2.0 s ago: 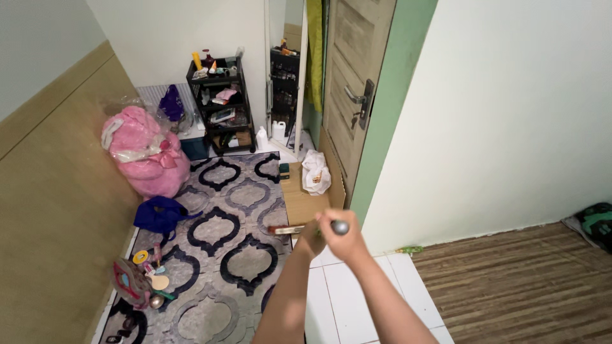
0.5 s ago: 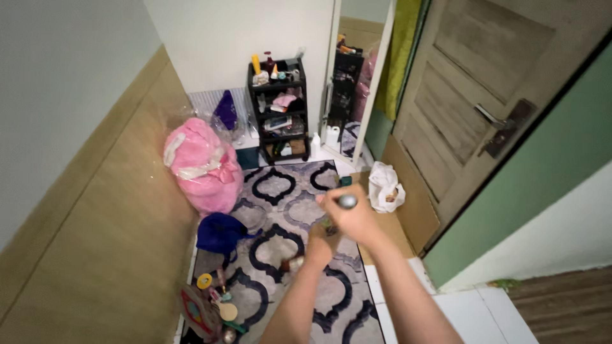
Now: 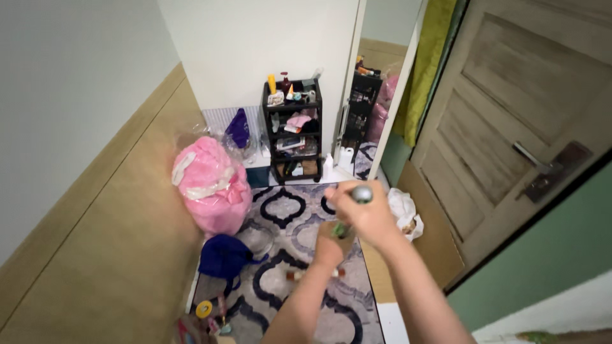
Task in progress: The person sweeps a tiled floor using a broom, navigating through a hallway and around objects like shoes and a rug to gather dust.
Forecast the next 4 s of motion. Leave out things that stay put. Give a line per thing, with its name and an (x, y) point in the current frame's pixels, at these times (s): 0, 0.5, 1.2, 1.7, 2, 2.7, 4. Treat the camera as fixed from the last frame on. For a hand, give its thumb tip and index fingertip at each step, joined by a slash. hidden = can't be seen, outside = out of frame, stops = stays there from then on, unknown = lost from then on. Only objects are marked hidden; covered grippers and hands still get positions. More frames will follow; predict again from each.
broom with grey handle and red-brown head: (338, 232) (360, 170) (402, 144) (347, 151) (331, 160) (276, 162) (259, 182)
left hand: (357, 224)/(350, 234) (366, 189)/(366, 185) (402, 152)/(398, 159) (361, 171)/(357, 155) (339, 166)/(339, 163) (290, 177)/(290, 175) (273, 181)/(272, 184)
right hand: (330, 194)/(342, 215) (359, 168)/(370, 174) (395, 103)/(410, 115) (349, 139)/(356, 146) (330, 137)/(331, 143) (267, 157)/(275, 164) (249, 156)/(253, 165)

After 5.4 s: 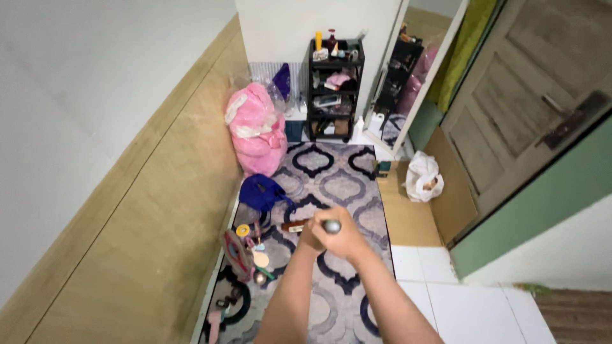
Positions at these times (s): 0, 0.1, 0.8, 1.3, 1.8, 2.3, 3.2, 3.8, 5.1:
broom with grey handle and red-brown head: (314, 227) (318, 228) (383, 255) (403, 280) (491, 318) (484, 327) outside outside outside
left hand: (336, 227)/(335, 223) (340, 226)/(336, 219) (400, 245)/(398, 241) (421, 278)/(416, 273) (487, 303)/(481, 311) (486, 332)/(487, 328) outside outside outside
right hand: (312, 224)/(325, 228) (316, 223)/(328, 227) (394, 237)/(398, 253) (413, 275)/(420, 286) (525, 293)/(534, 325) outside outside outside outside

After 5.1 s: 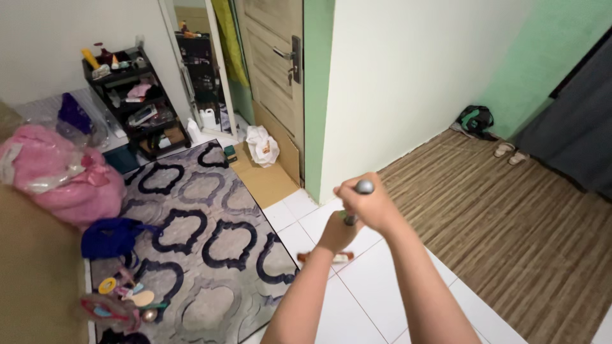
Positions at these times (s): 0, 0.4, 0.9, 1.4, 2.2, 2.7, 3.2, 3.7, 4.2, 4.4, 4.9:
broom with grey handle and red-brown head: (349, 220) (370, 248) (308, 289) outside (227, 324) (277, 327) outside outside outside outside outside
left hand: (363, 220)/(357, 223) (378, 242)/(376, 246) (336, 277)/(333, 269) (283, 323)/(284, 327) (261, 302)/(258, 298) (295, 301)/(292, 313) (278, 336)/(277, 333) outside outside outside outside
right hand: (338, 191)/(355, 209) (367, 214)/(376, 239) (301, 284)/(316, 300) (198, 324)/outside outside (250, 311)/(271, 335) outside outside outside outside outside

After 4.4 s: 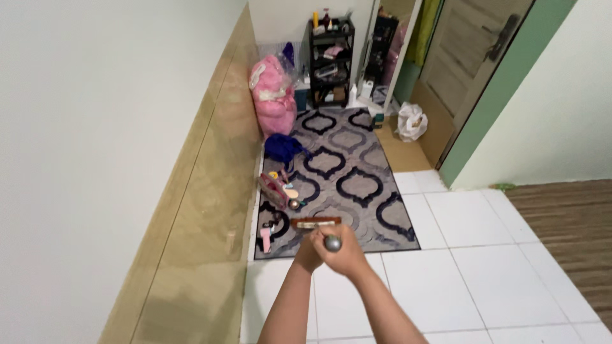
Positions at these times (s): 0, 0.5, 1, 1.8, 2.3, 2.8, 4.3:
broom with grey handle and red-brown head: (321, 231) (311, 231) (288, 231) (290, 233) (257, 241) (247, 227) (250, 275)
left hand: (332, 242)/(332, 238) (323, 226)/(325, 224) (312, 227)/(310, 221) (315, 225)/(314, 231) (285, 233)/(283, 228) (265, 218)/(266, 216) (274, 259)/(273, 257)
right hand: (314, 238)/(321, 246) (293, 203)/(305, 219) (284, 226)/(289, 238) (275, 203)/(285, 226) (242, 236)/(260, 239) (216, 193)/(226, 209) (232, 260)/(248, 273)

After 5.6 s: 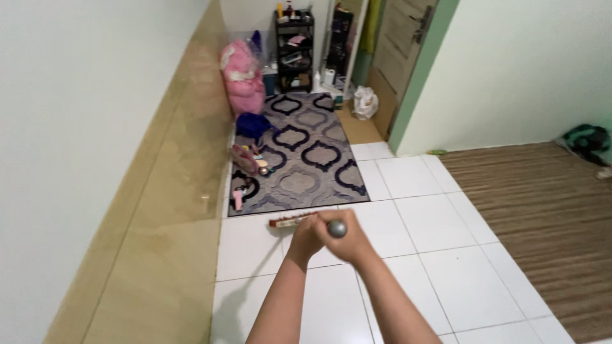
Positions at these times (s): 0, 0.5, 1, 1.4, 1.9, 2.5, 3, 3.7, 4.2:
broom with grey handle and red-brown head: (312, 224) (368, 227) (391, 225) (369, 232) (444, 224) (408, 218) (452, 216) (500, 231) (586, 250)
left hand: (334, 223)/(332, 224) (375, 227)/(373, 234) (403, 219)/(396, 231) (380, 244)/(379, 242) (447, 227)/(437, 240) (417, 223)/(416, 230) (461, 228)/(448, 234) (512, 242)/(509, 247) (583, 265)/(561, 271)
right hand: (317, 223)/(326, 234) (371, 206)/(386, 219) (399, 192)/(409, 215) (379, 241)/(389, 252) (448, 178)/(472, 197) (427, 214)/(434, 226) (463, 185)/(478, 206) (529, 219)/(528, 236) outside

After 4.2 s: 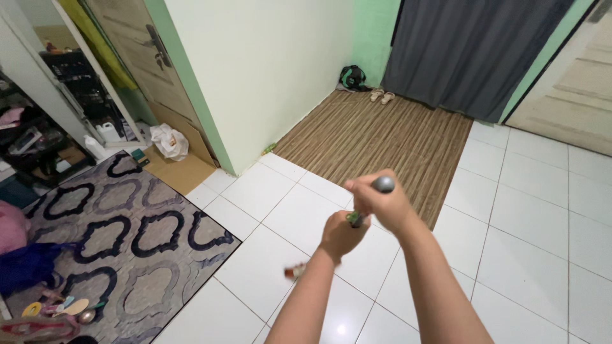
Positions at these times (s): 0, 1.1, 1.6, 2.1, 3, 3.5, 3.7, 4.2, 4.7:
broom with grey handle and red-brown head: (356, 220) (392, 179) (422, 197) (360, 231) (449, 233) (438, 239) (474, 239) (508, 233) (501, 237)
left hand: (366, 219)/(360, 231) (404, 180)/(404, 183) (424, 196)/(417, 209) (375, 226)/(376, 222) (446, 223)/(440, 235) (444, 241)/(440, 240) (472, 235)/(464, 248) (500, 225)/(491, 237) (509, 240)/(501, 238)
right hand: (349, 185)/(366, 208) (406, 163)/(417, 172) (425, 148)/(450, 165) (371, 229)/(382, 241) (462, 195)/(483, 219) (463, 244)/(475, 254) (490, 214)/(516, 232) (544, 199)/(564, 226) (535, 233)/(558, 249)

